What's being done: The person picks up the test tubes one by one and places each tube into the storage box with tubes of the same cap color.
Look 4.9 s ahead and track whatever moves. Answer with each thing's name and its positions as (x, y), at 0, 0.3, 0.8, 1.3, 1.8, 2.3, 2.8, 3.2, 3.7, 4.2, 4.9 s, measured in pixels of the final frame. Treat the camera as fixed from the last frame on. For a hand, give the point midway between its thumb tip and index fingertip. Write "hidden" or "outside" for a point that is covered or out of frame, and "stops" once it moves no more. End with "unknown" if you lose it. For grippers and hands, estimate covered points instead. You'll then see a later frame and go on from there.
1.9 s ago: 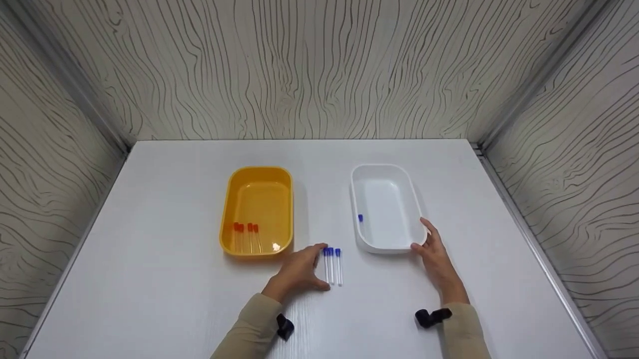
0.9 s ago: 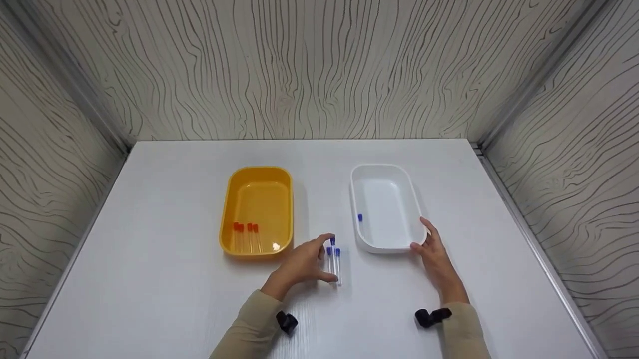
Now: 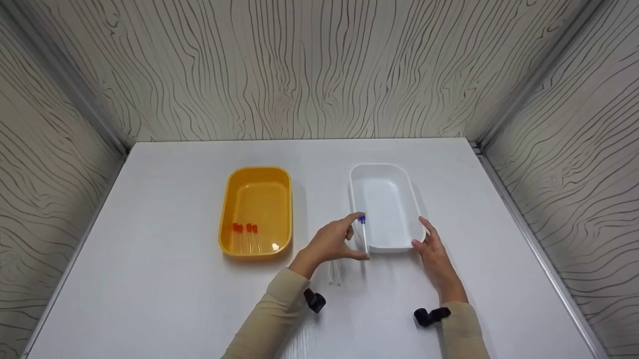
blue-capped test tube: (364, 235) (373, 229) (388, 224) (391, 220) (391, 226) (389, 227) (388, 232) stops
left hand: (374, 245) (383, 239) (397, 233) (402, 228) (400, 234) (397, 235) (400, 237) (400, 235) (392, 234) (378, 243) (355, 259)

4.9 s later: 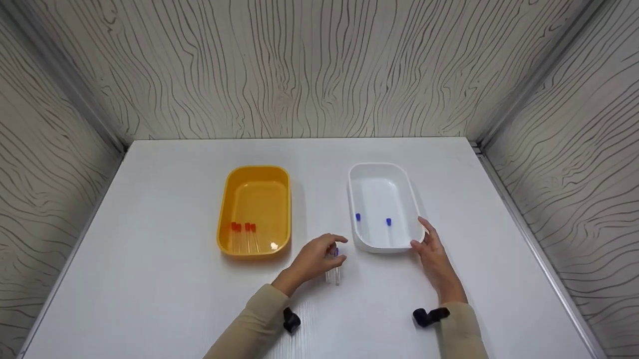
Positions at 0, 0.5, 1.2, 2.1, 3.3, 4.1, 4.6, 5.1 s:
blue-capped test tube: (329, 266) (329, 266) (329, 266) (328, 264) (339, 245) (355, 230) (370, 224) (381, 221)
left hand: (354, 259) (342, 266) (339, 269) (338, 273) (348, 253) (364, 237) (378, 233) (391, 231)

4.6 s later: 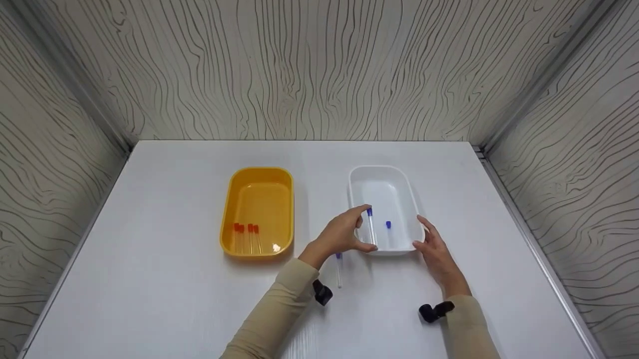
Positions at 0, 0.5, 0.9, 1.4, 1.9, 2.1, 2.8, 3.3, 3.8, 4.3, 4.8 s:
blue-capped test tube: (372, 227) (384, 224) (391, 223) (389, 221) (386, 226) (386, 228) hidden hidden (382, 235) stops
left hand: (381, 237) (393, 234) (401, 231) (398, 230) (396, 234) (396, 236) (398, 236) (401, 232) (391, 238) (373, 250) (360, 257)

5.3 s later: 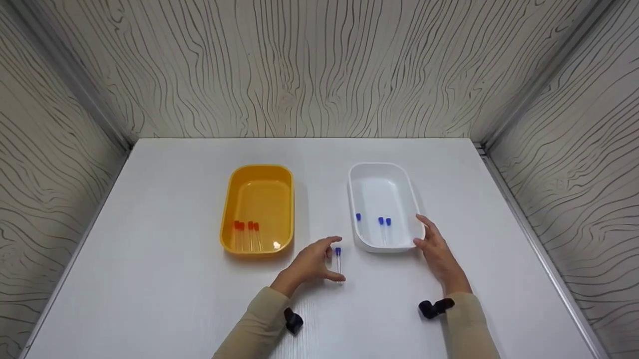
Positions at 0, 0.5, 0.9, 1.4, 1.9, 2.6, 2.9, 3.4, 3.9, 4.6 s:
blue-capped test tube: (338, 266) (338, 266) (338, 266) (341, 264) (338, 264) (339, 263) (339, 260) (345, 249) (353, 238) (368, 226)
left hand: (351, 267) (347, 271) (346, 272) (347, 272) (352, 273) (349, 272) (350, 269) (357, 258) (364, 246) (378, 235)

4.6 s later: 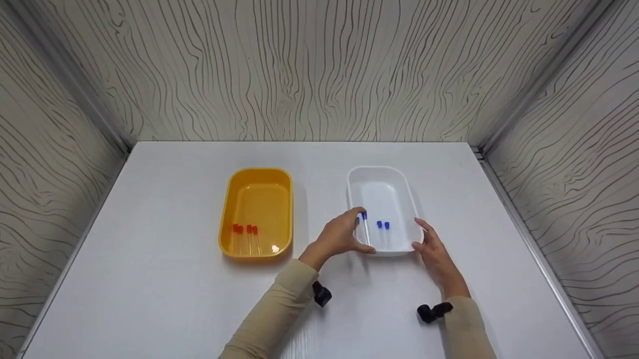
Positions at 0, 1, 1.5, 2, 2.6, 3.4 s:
blue-capped test tube: (366, 229) (384, 223) (387, 220) (384, 224) (387, 229) hidden
left hand: (377, 239) (395, 232) (398, 229) (394, 233) (396, 239) (397, 239)

